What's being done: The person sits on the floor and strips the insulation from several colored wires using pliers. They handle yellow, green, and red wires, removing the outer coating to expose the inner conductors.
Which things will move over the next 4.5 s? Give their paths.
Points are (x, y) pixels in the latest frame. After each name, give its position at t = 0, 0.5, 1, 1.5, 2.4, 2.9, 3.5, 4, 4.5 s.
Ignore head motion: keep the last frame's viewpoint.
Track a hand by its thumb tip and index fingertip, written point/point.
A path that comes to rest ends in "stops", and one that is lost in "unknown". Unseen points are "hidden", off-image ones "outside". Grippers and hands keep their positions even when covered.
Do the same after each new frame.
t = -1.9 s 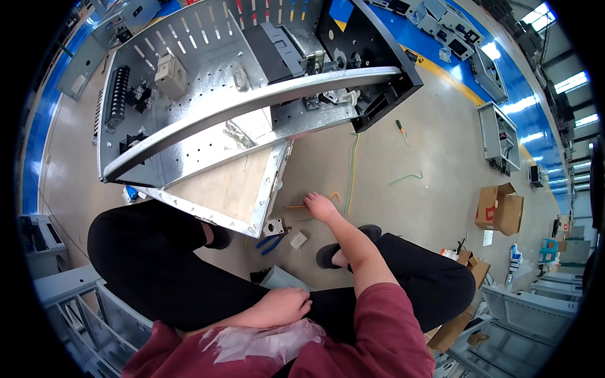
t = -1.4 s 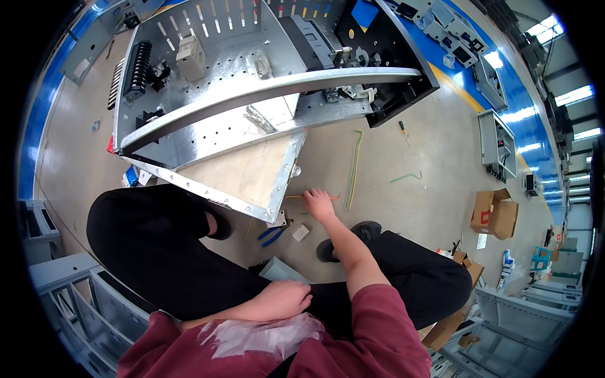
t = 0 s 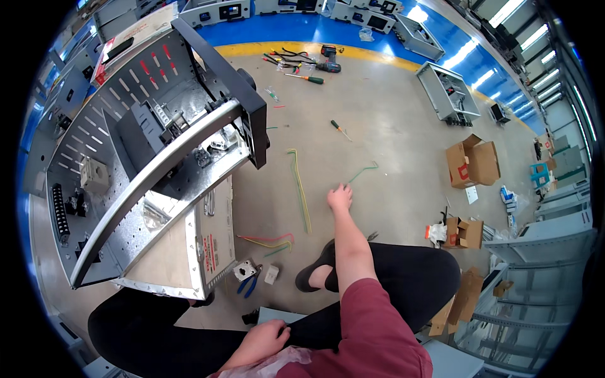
short green wire: (360, 172) (334, 170) (264, 226) (269, 241) (253, 223) (256, 236) stops
beige current transformer block: (94, 175) (94, 175) (94, 175) (94, 175) (90, 163) (81, 197) (102, 374) (331, 175) hidden
left hand: (290, 330)/(283, 332) (306, 317)/(299, 320) (313, 321)/(309, 319) (238, 346)/(239, 343) (105, 166)/(96, 147) unknown
right hand: (333, 191)/(343, 183) (319, 192)/(325, 194) (270, 222)/(274, 219) (282, 211)/(284, 213) (273, 212)/(271, 212) (321, 187)/(340, 179) unknown

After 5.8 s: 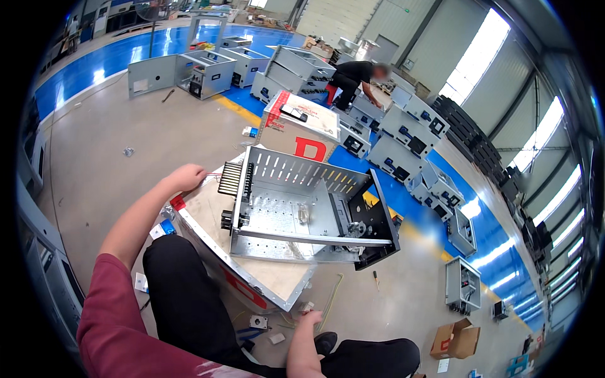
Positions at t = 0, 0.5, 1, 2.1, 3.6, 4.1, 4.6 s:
long red wire: (217, 175) (177, 95) (357, 248) (308, 309) (322, 322) (332, 320) (374, 334)
long yellow wire: (332, 301) (332, 301) (332, 301) (332, 301) (347, 295) (348, 298) (342, 325)
left hand: (203, 174)/(200, 178) (170, 157)/(174, 170) (310, 333)/(311, 338) (295, 344)/(289, 346) (315, 315)/(315, 320) (336, 275)/(338, 283) (329, 303)/(330, 309)
right hand: (318, 312)/(311, 310) (377, 301)/(377, 296) (433, 231)/(411, 234) (321, 312)/(322, 314) (342, 304)/(337, 306) (359, 327)/(357, 327) (379, 335)/(377, 334)

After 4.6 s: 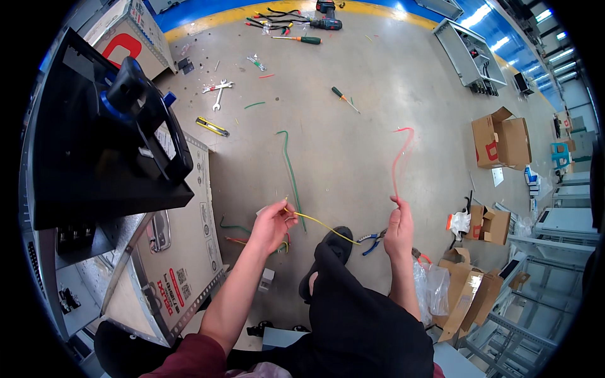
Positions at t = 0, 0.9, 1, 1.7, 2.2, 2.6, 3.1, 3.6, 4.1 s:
long red wire: (394, 184) (341, 224) (339, 223) (340, 229) (350, 234) (352, 237) (353, 238) (352, 243) (352, 244)
long yellow wire: (323, 225) (325, 225) (325, 224) (330, 229) (339, 232) (342, 234) (345, 233) (345, 238) (345, 241)
left hand: (282, 200)/(289, 207) (285, 207)/(296, 213) (287, 209)/(298, 217) (293, 218)/(300, 231) (301, 225)/(303, 239) (303, 228)/(307, 241) (306, 228)/(309, 243) (310, 226)/(315, 241) (316, 235)/(315, 250)
right hand: (396, 208)/(391, 204) (351, 237)/(350, 237) (351, 236)/(349, 237) (348, 239)/(349, 239) (335, 237)/(343, 228) (336, 238)/(345, 233) (341, 236)/(349, 234) (335, 239)/(336, 234) (340, 244)/(338, 239)

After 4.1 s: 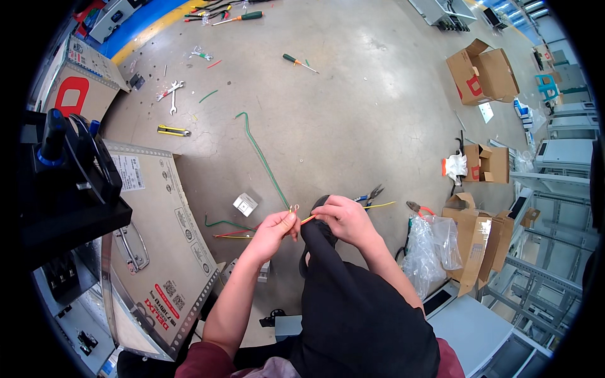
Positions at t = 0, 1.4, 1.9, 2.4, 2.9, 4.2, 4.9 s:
long red wire: (335, 214) (334, 213) (332, 212) (334, 212) (333, 210) (334, 201) (303, 219)
long yellow wire: (326, 213) (325, 209) (323, 211) (324, 210) (324, 208) (318, 199) (295, 227)
left hand: (293, 213)/(296, 229) (284, 204)/(285, 226) (290, 206)/(289, 226) (284, 204)/(286, 225) (284, 207)/(289, 227) (260, 194)/(257, 217) (329, 174)/(337, 180)
right hand: (323, 217)/(319, 212) (322, 214)/(322, 206) (326, 214)/(324, 208) (323, 214)/(322, 206) (324, 210)/(326, 203) (377, 207)/(374, 203) (319, 211)/(311, 214)

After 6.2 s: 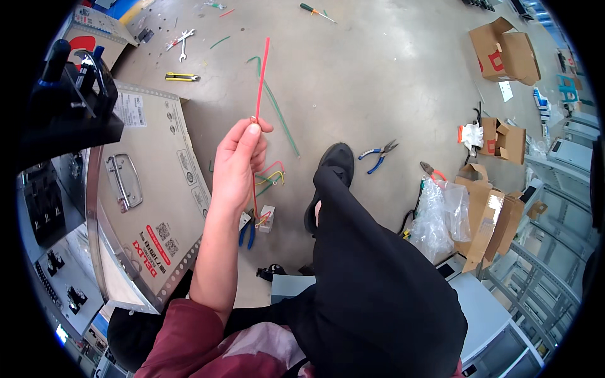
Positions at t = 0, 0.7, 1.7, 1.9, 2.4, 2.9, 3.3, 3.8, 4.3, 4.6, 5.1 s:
long red wire: (253, 156) (238, 141) (113, 199) (150, 238) (167, 245) (164, 235) (107, 249) (118, 310) (109, 356) (123, 321) (134, 336)
long yellow wire: (254, 189) hidden hidden (199, 282) (203, 288) (201, 297) (89, 234) (97, 299) (100, 355) (117, 322) (138, 337)
blue-handled cutting pliers: (249, 230) (249, 230) (249, 230) (249, 230) (249, 230) (293, 232) (332, 257) (487, 333) hidden outside outside
left hand: (254, 125)/(267, 130) (235, 182)/(260, 174) (131, 227)/(145, 209) (127, 221)/(132, 209) (140, 225)/(154, 218) (148, 220)/(165, 218) (97, 249)/(107, 253) (112, 319)/(134, 339) (107, 358)/(112, 360) (120, 330)/(129, 325) (137, 343)/(144, 330)
right hand: (327, 246)/(327, 245) (250, 204)/(248, 196) (512, 267)/(515, 220) (441, 294)/(440, 259) (302, 235)/(303, 226) (302, 234)/(304, 226) (372, 247)/(370, 242) (518, 257)/(511, 241) unknown

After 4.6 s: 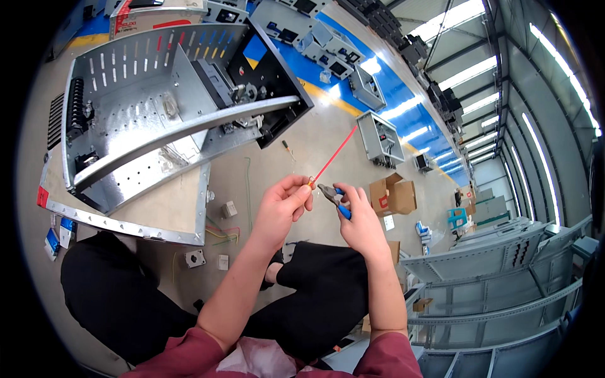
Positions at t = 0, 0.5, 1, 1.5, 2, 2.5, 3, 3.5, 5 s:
long red wire: (308, 187) (318, 189) (321, 193) (322, 198) (322, 197) (326, 200) (320, 205) (327, 204) (320, 209)
long yellow wire: (311, 184) (317, 191) (320, 193) (306, 203) (302, 203) (307, 204) (260, 231) (223, 252) (218, 254)
blue-handled cutting pliers: (337, 200) (336, 201) (337, 206) (337, 208) (336, 209) (341, 212) (335, 215) (341, 214) (329, 209)
left hand: (309, 187)/(315, 187) (314, 193)/(320, 190) (319, 196)/(319, 192) (319, 200)/(317, 197) (320, 200)/(322, 199) (322, 205)/(326, 203) (320, 210)/(324, 211) (326, 208)/(327, 211) (319, 212)/(321, 217)
right hand: (344, 209)/(341, 189) (338, 211)/(334, 188) (342, 216)/(340, 186) (341, 215)/(343, 190) (340, 215)/(342, 193) (339, 216)/(346, 197) (333, 221)/(337, 208) (342, 214)/(343, 200) (339, 208)/(335, 190)

